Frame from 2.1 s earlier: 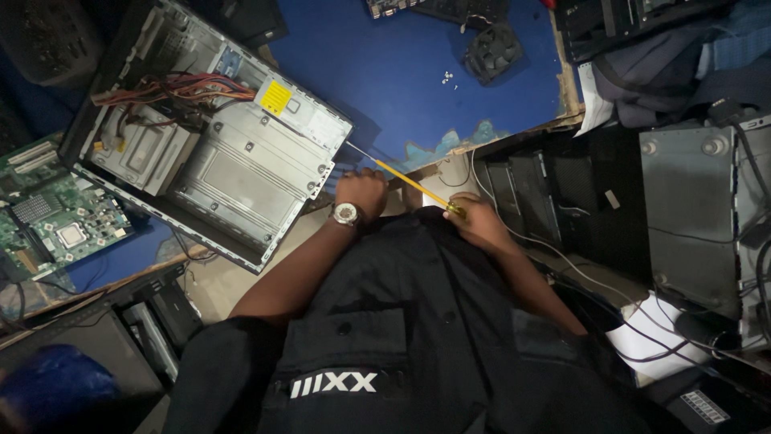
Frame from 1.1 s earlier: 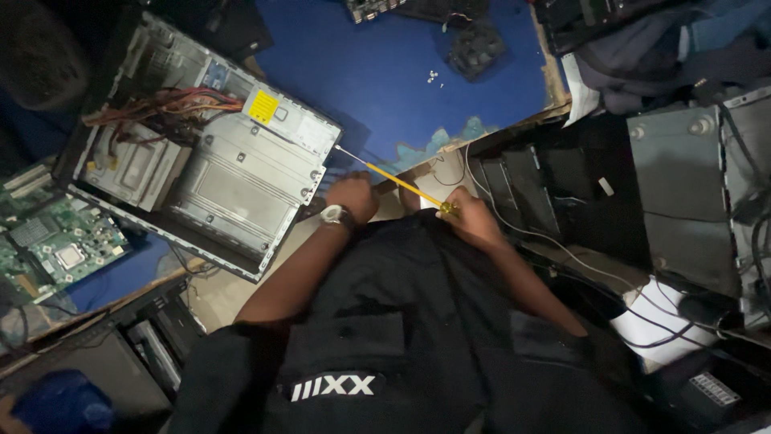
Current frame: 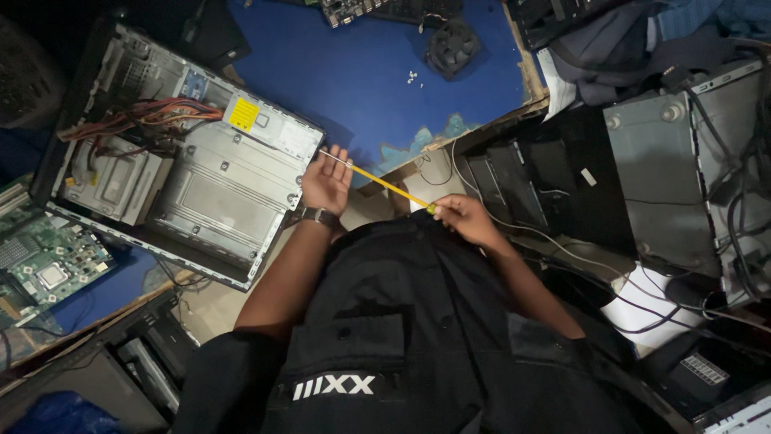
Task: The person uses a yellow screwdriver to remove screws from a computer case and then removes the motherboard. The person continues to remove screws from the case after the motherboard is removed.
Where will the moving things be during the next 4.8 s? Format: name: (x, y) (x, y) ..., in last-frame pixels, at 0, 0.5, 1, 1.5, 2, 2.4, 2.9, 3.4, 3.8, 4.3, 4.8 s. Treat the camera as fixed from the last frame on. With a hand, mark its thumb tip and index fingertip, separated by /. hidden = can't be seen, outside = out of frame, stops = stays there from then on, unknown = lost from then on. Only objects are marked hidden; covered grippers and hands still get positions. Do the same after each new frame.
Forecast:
yellow screwdriver: (387, 184) (386, 184) (386, 184) (386, 185) (383, 186) (385, 185) (457, 198) (483, 197) (420, 183) (387, 186) (388, 186)
left hand: (323, 156)/(327, 149) (315, 152)/(321, 150) (315, 153)/(321, 152) (323, 155)/(325, 148) (315, 153)/(322, 149) (316, 155)/(323, 152) (399, 111)/(398, 115) (417, 86)/(417, 88) (380, 153)/(393, 153) (351, 165)/(352, 160) (348, 162)/(350, 157)
right hand: (437, 214)/(433, 210) (427, 215)/(434, 201) (431, 213)/(433, 199) (429, 210)/(435, 196) (430, 220)/(434, 214) (437, 215)/(444, 205) (490, 239)/(494, 235) (503, 249)/(506, 243) (465, 225)/(465, 220) (429, 218)/(435, 219) (426, 217)/(430, 219)

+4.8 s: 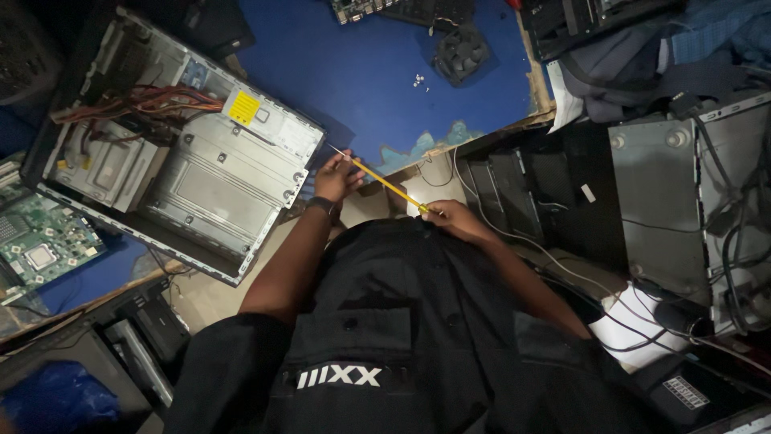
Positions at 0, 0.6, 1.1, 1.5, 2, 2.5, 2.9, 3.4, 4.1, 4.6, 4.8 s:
right hand: (423, 217)/(427, 219) (424, 217)/(427, 220) (423, 217)/(425, 218) (429, 211)/(430, 200) (423, 213)/(429, 218) (428, 213)/(426, 203) (423, 203)/(430, 221) (423, 204)/(432, 207) (430, 213)/(430, 218) (433, 208)/(430, 215) (431, 212)/(431, 212)

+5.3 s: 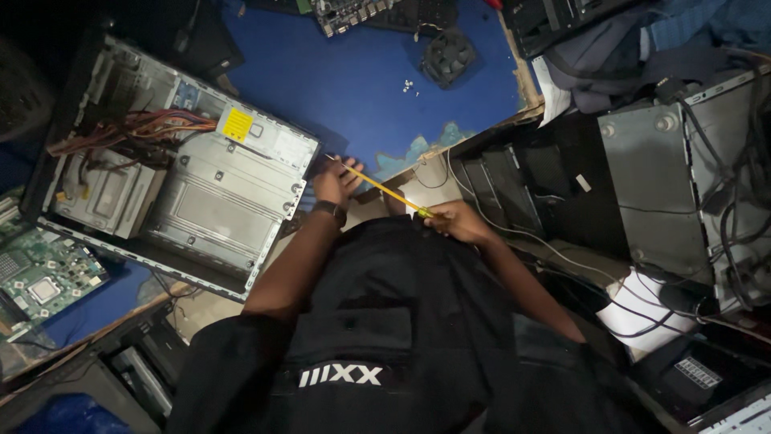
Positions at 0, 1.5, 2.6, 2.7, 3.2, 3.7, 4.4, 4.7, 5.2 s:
yellow screwdriver: (383, 188) (383, 184) (404, 183) (419, 182) (474, 181) (413, 186) (377, 197) stops
left hand: (342, 162)/(342, 157) (321, 153)/(326, 148) (344, 146)/(347, 145) (365, 136)/(365, 137) (422, 102)/(417, 108) (373, 162)/(374, 161) (340, 179)/(338, 172) stops
right hand: (428, 224)/(426, 221) (437, 210)/(438, 201) (447, 216)/(451, 205) (459, 218)/(465, 209) (495, 231)/(504, 224) (455, 224)/(457, 215) (422, 226)/(423, 222) stops

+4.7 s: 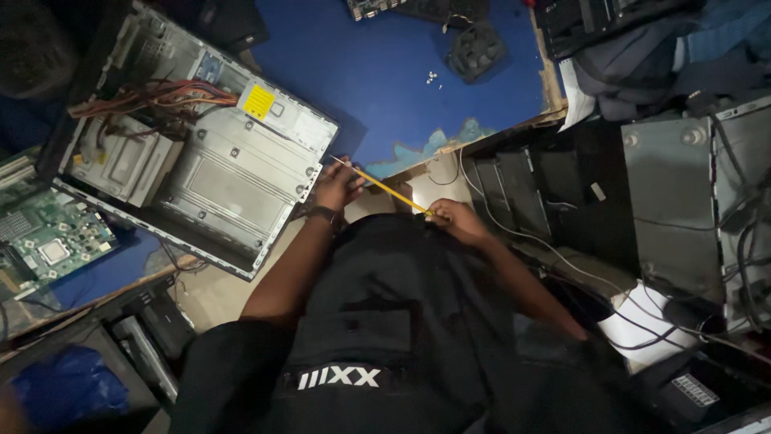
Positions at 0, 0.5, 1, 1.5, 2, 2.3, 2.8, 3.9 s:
right hand: (428, 220)/(431, 216) (432, 223)/(435, 215) (430, 219)/(429, 230) (429, 218)/(430, 230) (428, 218)/(431, 230) (430, 218)/(433, 231) (427, 222)/(438, 232) (421, 220)/(426, 235)

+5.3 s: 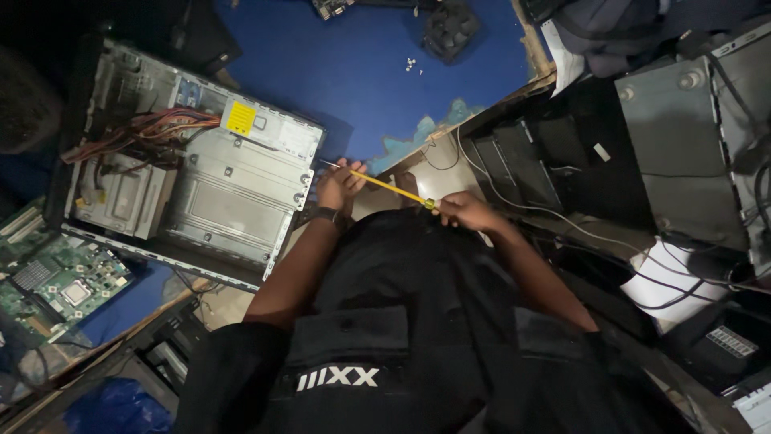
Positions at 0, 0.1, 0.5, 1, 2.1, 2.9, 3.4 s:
yellow screwdriver: (387, 187) (386, 187) (385, 188) (384, 190) (400, 185) (422, 173) (480, 163)
left hand: (344, 165)/(345, 161) (347, 165)/(349, 166) (343, 168)/(345, 162) (340, 165)/(340, 155) (315, 162)/(320, 154) (309, 165)/(317, 156) (394, 93)/(396, 99)
right hand: (436, 208)/(436, 215) (434, 213)/(438, 206) (436, 207)/(434, 217) (436, 211)/(433, 218) (453, 212)/(456, 204) (469, 203)/(472, 197) (514, 211)/(517, 205)

